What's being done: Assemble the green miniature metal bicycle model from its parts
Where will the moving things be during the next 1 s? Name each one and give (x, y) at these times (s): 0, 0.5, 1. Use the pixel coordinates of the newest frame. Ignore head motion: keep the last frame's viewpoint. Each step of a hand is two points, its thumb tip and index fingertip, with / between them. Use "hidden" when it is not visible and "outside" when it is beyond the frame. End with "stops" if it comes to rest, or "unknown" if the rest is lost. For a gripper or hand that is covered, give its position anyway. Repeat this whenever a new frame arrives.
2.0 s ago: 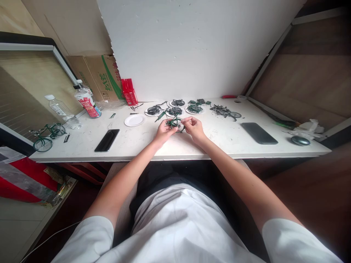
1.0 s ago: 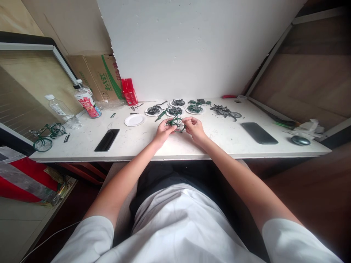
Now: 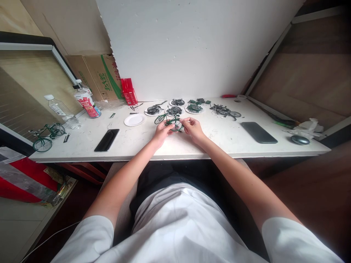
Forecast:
right hand: (180, 119)/(184, 124) (179, 122)/(180, 122) (177, 127)/(176, 127)

